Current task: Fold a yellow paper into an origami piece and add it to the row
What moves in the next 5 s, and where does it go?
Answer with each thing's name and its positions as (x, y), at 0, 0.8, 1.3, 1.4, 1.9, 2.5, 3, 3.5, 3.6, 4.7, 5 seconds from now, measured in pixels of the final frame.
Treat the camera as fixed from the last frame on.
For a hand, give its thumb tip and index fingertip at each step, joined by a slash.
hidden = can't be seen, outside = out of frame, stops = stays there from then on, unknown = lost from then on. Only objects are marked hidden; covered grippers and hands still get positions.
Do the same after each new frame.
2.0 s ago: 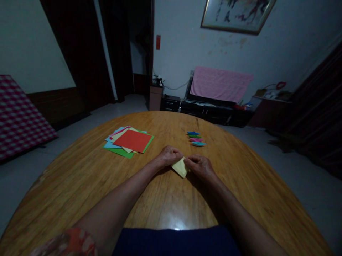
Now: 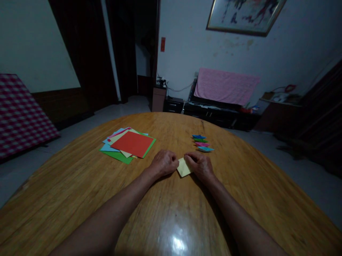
left hand: (176, 161)/(176, 165) (181, 165)/(183, 169) (179, 168)/(181, 169) (180, 167)/(181, 168) (181, 168)/(182, 169) (172, 164)/(181, 164) (175, 160)/(180, 154) (176, 158)/(181, 152) (178, 158)/(181, 153) (179, 159)/(183, 157) (179, 159)/(183, 159)
right hand: (187, 156)/(184, 157) (185, 157)/(185, 159) (188, 160)/(184, 160) (187, 161)/(184, 160) (188, 161)/(184, 159) (188, 161)/(184, 160) (188, 161)/(184, 159) (188, 161)/(184, 160) (188, 161)/(184, 160) (187, 168)/(183, 162) (186, 169)/(181, 156)

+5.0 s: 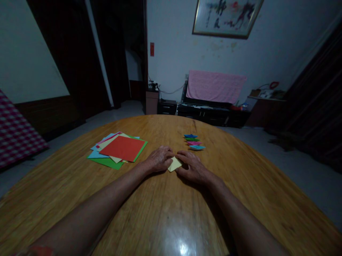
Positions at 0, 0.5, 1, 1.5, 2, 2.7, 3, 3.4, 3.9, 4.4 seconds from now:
left hand: (171, 160)/(175, 159) (171, 160)/(173, 161) (171, 160)/(173, 161) (170, 160)/(172, 161) (172, 161)/(172, 163) (162, 167)/(166, 164) (164, 164)/(167, 165) (166, 161)/(167, 164) stops
right hand: (179, 168)/(173, 156) (179, 170)/(174, 161) (183, 169)/(178, 165) (184, 169)/(178, 169) (181, 167)/(177, 170) (180, 170)/(175, 168) (179, 169)/(175, 167) (178, 167)/(175, 168) (179, 162)/(178, 165) (179, 162)/(178, 166)

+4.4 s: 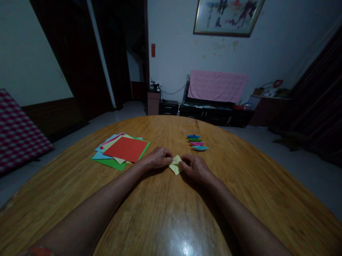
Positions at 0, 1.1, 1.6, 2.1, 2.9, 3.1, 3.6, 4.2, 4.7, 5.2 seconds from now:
folded yellow origami paper: (176, 165) (176, 165) (176, 165) (179, 162) (178, 161) (178, 161) (178, 162) (175, 158) stops
right hand: (182, 163)/(182, 167) (181, 162)/(181, 163) (179, 163)/(182, 162) (180, 156)/(181, 156) (181, 155)/(179, 158) (181, 155)/(179, 158) (180, 155)/(180, 155) (180, 158)/(181, 155) (182, 155)/(185, 157) (180, 155)/(178, 156)

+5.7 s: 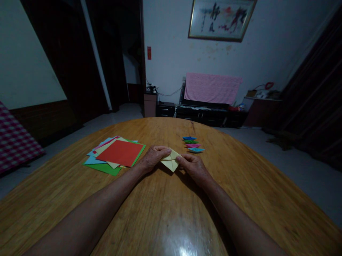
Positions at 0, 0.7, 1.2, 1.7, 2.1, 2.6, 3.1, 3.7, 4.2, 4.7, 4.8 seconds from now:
folded yellow origami paper: (172, 161) (172, 164) (176, 164) (179, 157) (178, 157) (179, 157) (179, 159) (179, 159) (177, 161) (176, 163) (175, 164)
left hand: (171, 151)/(172, 156) (173, 153)/(174, 157) (176, 155)/(176, 158) (178, 154)/(175, 158) (179, 155)/(176, 157) (178, 154)/(176, 157) (177, 154)/(176, 158) (176, 155)/(175, 156) (177, 158)/(174, 162) (176, 159)/(173, 163) (174, 158)/(172, 162)
right hand: (177, 158)/(174, 160) (175, 158)/(175, 162) (176, 156)/(177, 162) (180, 153)/(179, 154) (180, 153)/(179, 155) (182, 153)/(180, 155) (181, 154)/(180, 156) (180, 155)/(179, 156) (178, 156)/(177, 158) (176, 157)/(176, 160) (175, 158)/(175, 161)

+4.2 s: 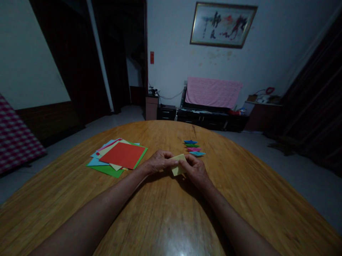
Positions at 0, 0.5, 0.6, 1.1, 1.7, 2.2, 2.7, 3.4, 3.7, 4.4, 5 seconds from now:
left hand: (179, 162)/(175, 165) (178, 163)/(174, 166) (176, 162)/(174, 165) (176, 161)/(174, 164) (176, 164)/(175, 163) (174, 164)/(174, 162) (177, 160)/(176, 160) (177, 153)/(176, 153) (174, 156)/(173, 156) (169, 163)/(172, 164) (172, 170)/(169, 174)
right hand: (179, 160)/(178, 162) (178, 161)/(177, 164) (177, 162)/(177, 164) (176, 164)/(177, 170) (177, 164)/(180, 172) (178, 165)/(179, 174) (180, 159)/(179, 162) (178, 162)/(177, 162) (183, 162)/(181, 161) (183, 167)/(180, 168) (179, 170)/(182, 176)

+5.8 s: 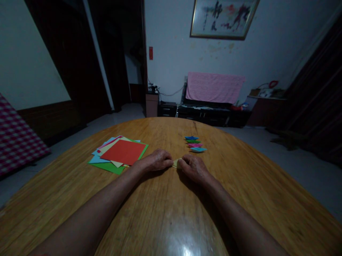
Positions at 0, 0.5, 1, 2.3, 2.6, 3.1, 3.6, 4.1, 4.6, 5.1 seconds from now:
left hand: (170, 163)/(169, 167) (173, 162)/(169, 167) (172, 162)/(168, 167) (169, 166)/(167, 169) (169, 165)/(168, 168) (170, 164)/(167, 168) (172, 166)/(174, 167) (171, 166)/(175, 167) (171, 166)/(175, 166) (172, 166)/(178, 166)
right hand: (181, 160)/(184, 168) (182, 160)/(184, 167) (182, 162)/(185, 168) (181, 162)/(184, 167) (181, 162)/(184, 167) (181, 162)/(184, 167) (182, 162)/(184, 167) (185, 165)/(187, 170) (187, 167)/(189, 172) (189, 169)/(191, 175)

